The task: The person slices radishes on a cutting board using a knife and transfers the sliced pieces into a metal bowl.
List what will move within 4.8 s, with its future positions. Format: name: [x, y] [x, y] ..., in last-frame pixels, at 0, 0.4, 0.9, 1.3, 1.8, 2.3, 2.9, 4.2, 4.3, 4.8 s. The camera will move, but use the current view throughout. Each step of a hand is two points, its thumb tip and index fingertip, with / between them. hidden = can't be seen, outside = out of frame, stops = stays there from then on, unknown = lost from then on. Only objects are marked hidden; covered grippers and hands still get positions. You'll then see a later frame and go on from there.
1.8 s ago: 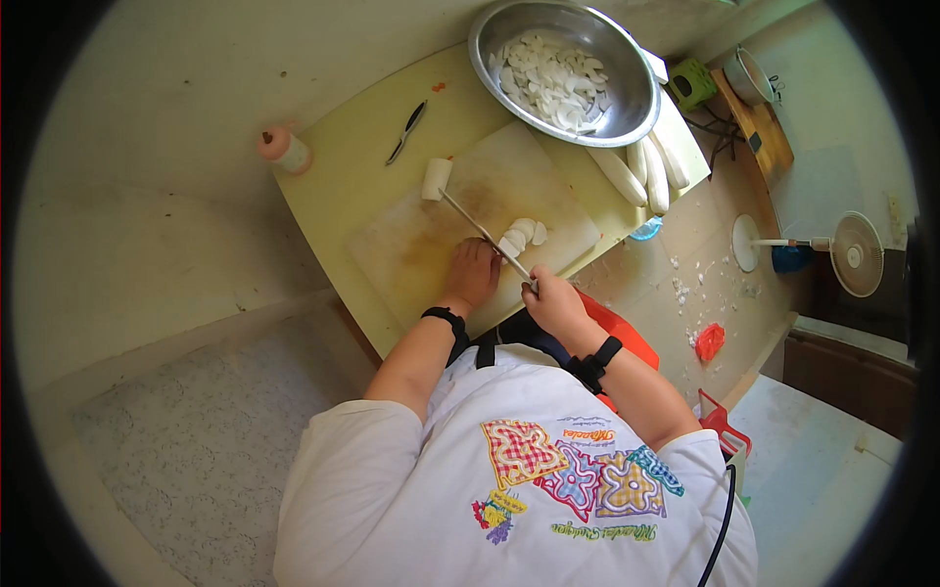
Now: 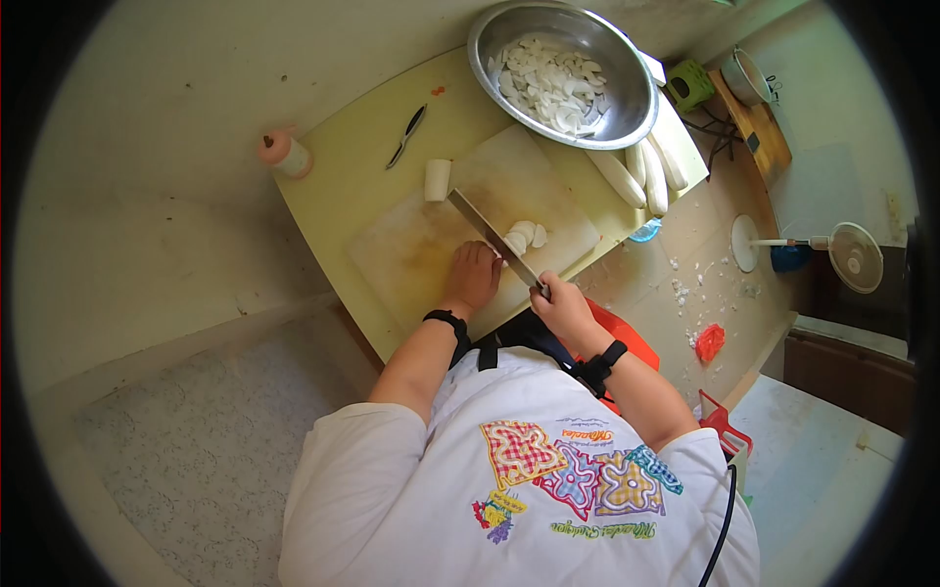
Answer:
steel cleaver: [498, 241] [498, 240] [499, 242] [499, 240] [496, 236] [516, 225] [557, 224] [625, 224] [630, 225] [638, 221]
pair of white radish slices: hidden hidden hidden hidden hidden hidden hidden [594, 213] [604, 212] [597, 180]
left hand: [499, 262]/[493, 254] [499, 262]/[493, 255] [500, 264]/[493, 256] [499, 264]/[492, 257] [497, 263]/[492, 257] [497, 262]/[492, 257] [499, 265]/[498, 246] [640, 230]/[611, 169] [639, 232]/[615, 176] [631, 198]/[620, 175]
right hand: [533, 291]/[540, 288] [535, 290]/[541, 289] [536, 290]/[543, 289] [534, 287]/[542, 287] [527, 285]/[532, 284] [544, 279]/[549, 278] [583, 278]/[585, 275] [676, 226]/[682, 204] [682, 227]/[689, 206] [690, 231]/[700, 210]

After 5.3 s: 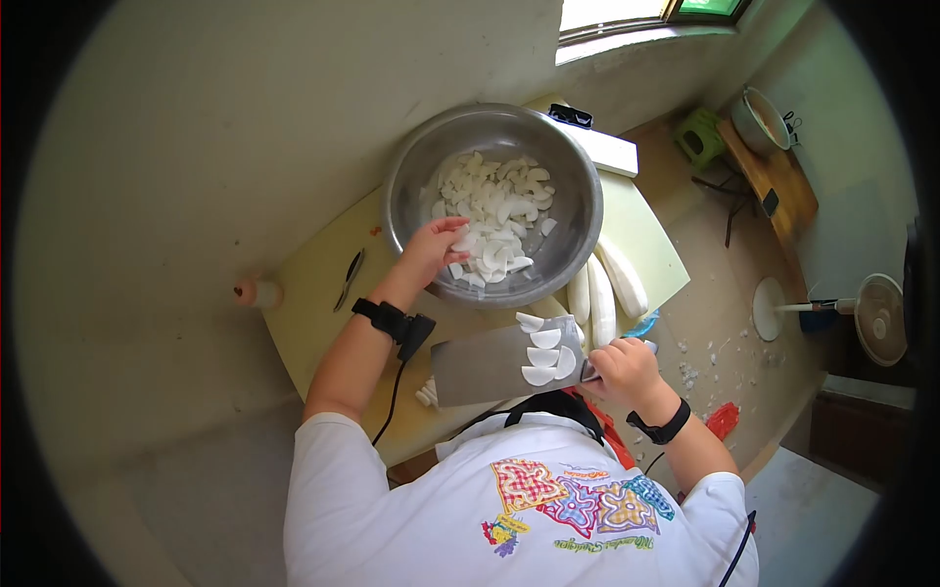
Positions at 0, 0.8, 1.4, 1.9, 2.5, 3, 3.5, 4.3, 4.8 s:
steel cleaver: [514, 362] [530, 390] [519, 421] [516, 417] [517, 403] [521, 400] [524, 404] [514, 418] [520, 420]
small bunch of white radish slices: [562, 360] [562, 376] [552, 381] [546, 353] [511, 265] hidden hidden hidden hidden
half-moon radish slice: [545, 339] hidden hidden [531, 385] [538, 369] [539, 361] [499, 259] hidden hidden
half-moon radish slice: [542, 358] [542, 379] [538, 393] [534, 405] [539, 394] [541, 390] [546, 394] [528, 349] hidden
half-moon radish slice: [538, 376] [534, 403] [531, 423] [534, 424] [538, 413] [539, 410] [543, 414] [534, 426] [537, 429]
left hand: [461, 232]/[467, 220] [561, 409]/[569, 327] [559, 409]/[559, 353] [549, 360]/[545, 340] [506, 247]/[505, 242] [542, 380]/[539, 362] [505, 256]/[493, 240] [534, 352]/[528, 345] [548, 381]/[544, 320]
right hand: [588, 380]/[595, 365] [590, 394]/[597, 382] [583, 416]/[586, 401] [583, 416]/[589, 403] [585, 408]/[594, 396] [589, 404]/[596, 391] [592, 412]/[601, 398] [584, 421]/[591, 408] [587, 428]/[597, 416]

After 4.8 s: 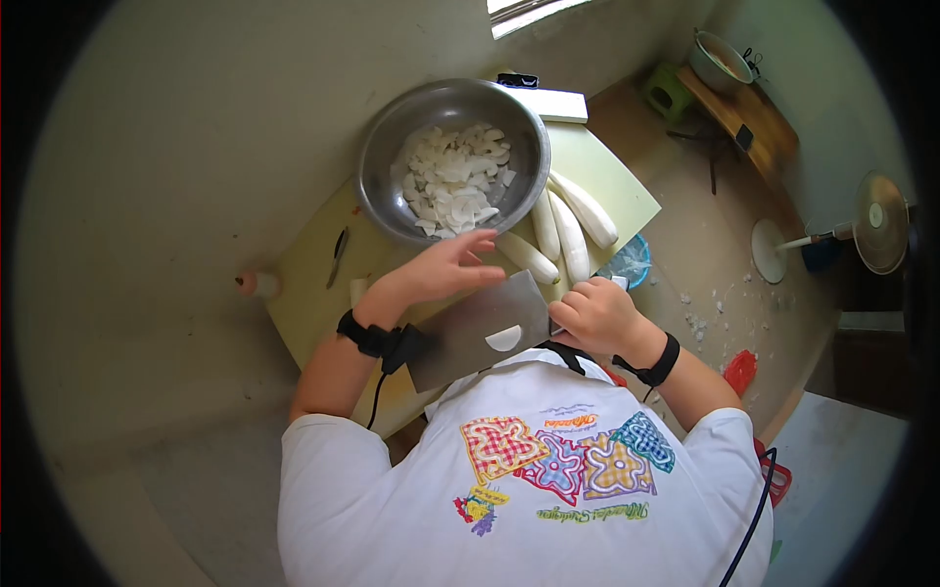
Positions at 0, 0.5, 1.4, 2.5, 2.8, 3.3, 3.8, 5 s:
steel cleaver: [485, 330] [483, 334] [500, 318] [527, 270] [545, 271] [579, 282] [582, 283] [559, 278]
half-moon radish slice: [504, 339] [491, 284] hidden hidden hidden hidden hidden hidden
handful of white radish slices: hidden hidden [417, 347] [419, 346] [418, 330] [445, 206] hidden hidden
left hand: [499, 279]/[493, 234] [493, 293]/[492, 286] [377, 317]/[370, 304] [414, 363]/[417, 348] [423, 341]/[418, 329] [446, 207]/[434, 203] [401, 233]/[383, 210] [423, 346]/[426, 327]
right hand: [558, 336]/[560, 316] [554, 336]/[557, 318] [572, 319]/[575, 304] [593, 306]/[599, 288] [610, 312]/[616, 293] [637, 329]/[648, 318] [637, 329]/[648, 316] [622, 312]/[630, 293]

